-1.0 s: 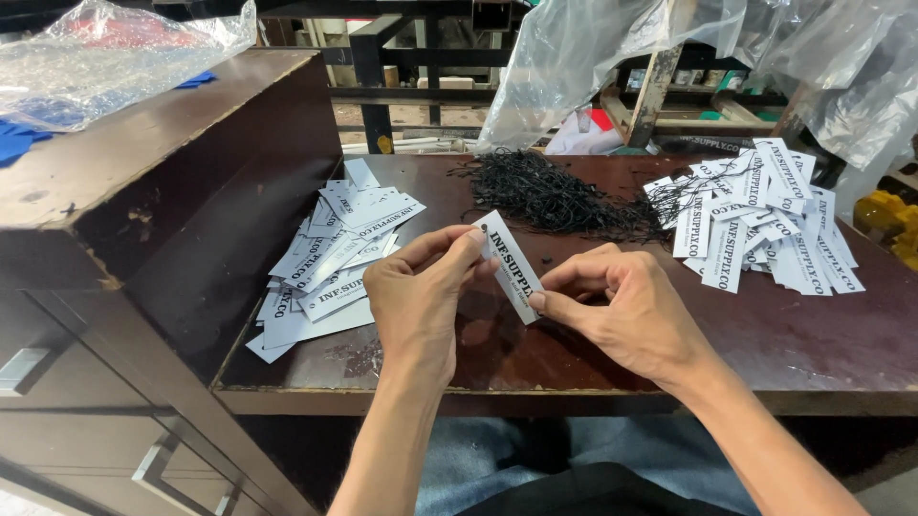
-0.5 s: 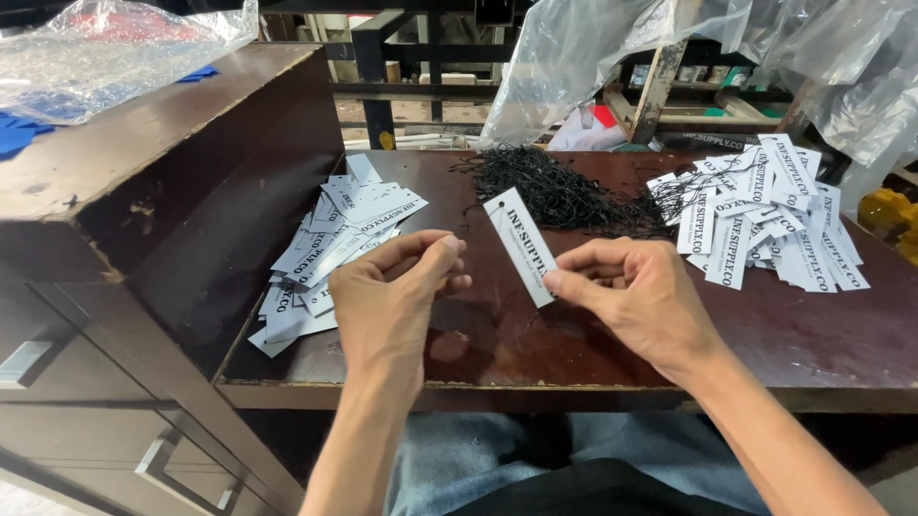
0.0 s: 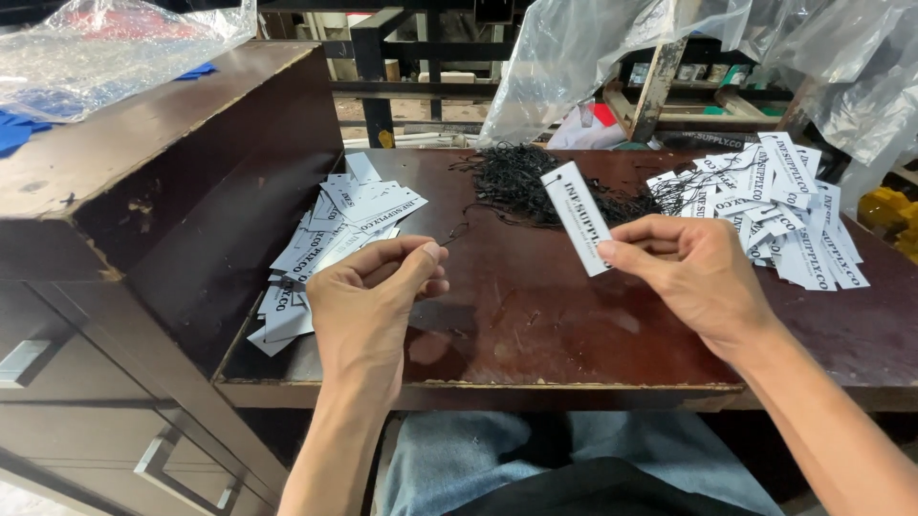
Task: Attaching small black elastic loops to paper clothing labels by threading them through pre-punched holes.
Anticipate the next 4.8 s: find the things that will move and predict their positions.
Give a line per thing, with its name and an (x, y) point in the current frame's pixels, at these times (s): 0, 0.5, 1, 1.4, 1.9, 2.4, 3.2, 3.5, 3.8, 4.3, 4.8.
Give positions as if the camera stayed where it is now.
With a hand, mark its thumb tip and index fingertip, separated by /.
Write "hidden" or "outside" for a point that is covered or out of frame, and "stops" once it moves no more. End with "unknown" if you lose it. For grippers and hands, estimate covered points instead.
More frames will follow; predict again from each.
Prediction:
white printed paper label: (579, 218) (640, 200) (752, 150) (776, 168) (766, 163) stops
black elastic loop string: (463, 222) (463, 222) (463, 222) (463, 222) (463, 222) (463, 222) (439, 234) (433, 235) (438, 235) (462, 223) (477, 257)
left hand: (441, 246)/(438, 245) (442, 246)/(439, 245) (455, 259)/(460, 260) (452, 261)/(462, 261) (452, 261)/(462, 261) (455, 261)/(452, 256) (436, 258)/(436, 246) (433, 238)/(435, 228) (440, 235)/(439, 223) (395, 221)/(395, 218) (433, 242)/(435, 241)
right hand: (602, 256)/(600, 241) (656, 234)/(660, 231) (764, 190)/(773, 177) (783, 176)/(795, 185) (799, 158)/(801, 157) (530, 219)/(523, 217) (435, 227)/(438, 233) (435, 231)/(438, 240) (434, 235)/(440, 251) (509, 230)/(510, 226) (531, 223)/(517, 212)

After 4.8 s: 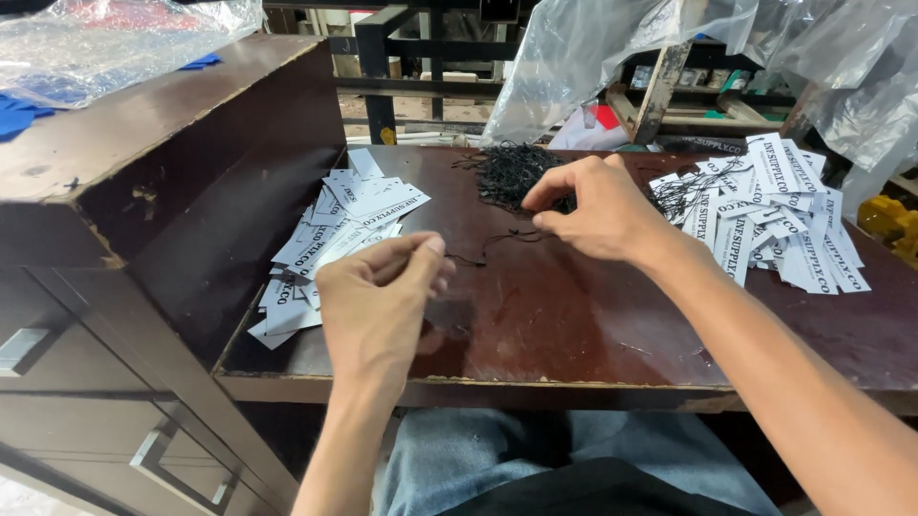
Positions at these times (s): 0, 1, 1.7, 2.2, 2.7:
black elastic loop string: (483, 254) (445, 275) (447, 270) (447, 268) (460, 268)
white printed paper label: (384, 209) (384, 209) (386, 197) (397, 203) (427, 256)
left hand: (439, 238)/(440, 237) (383, 211)/(390, 199) (358, 201)/(368, 221) (368, 204)/(373, 197) (407, 254)/(412, 256)
right hand: (536, 222)/(523, 210) (462, 256)/(458, 242) (460, 257)/(456, 247) (464, 254)/(462, 242) (462, 246)/(462, 244)

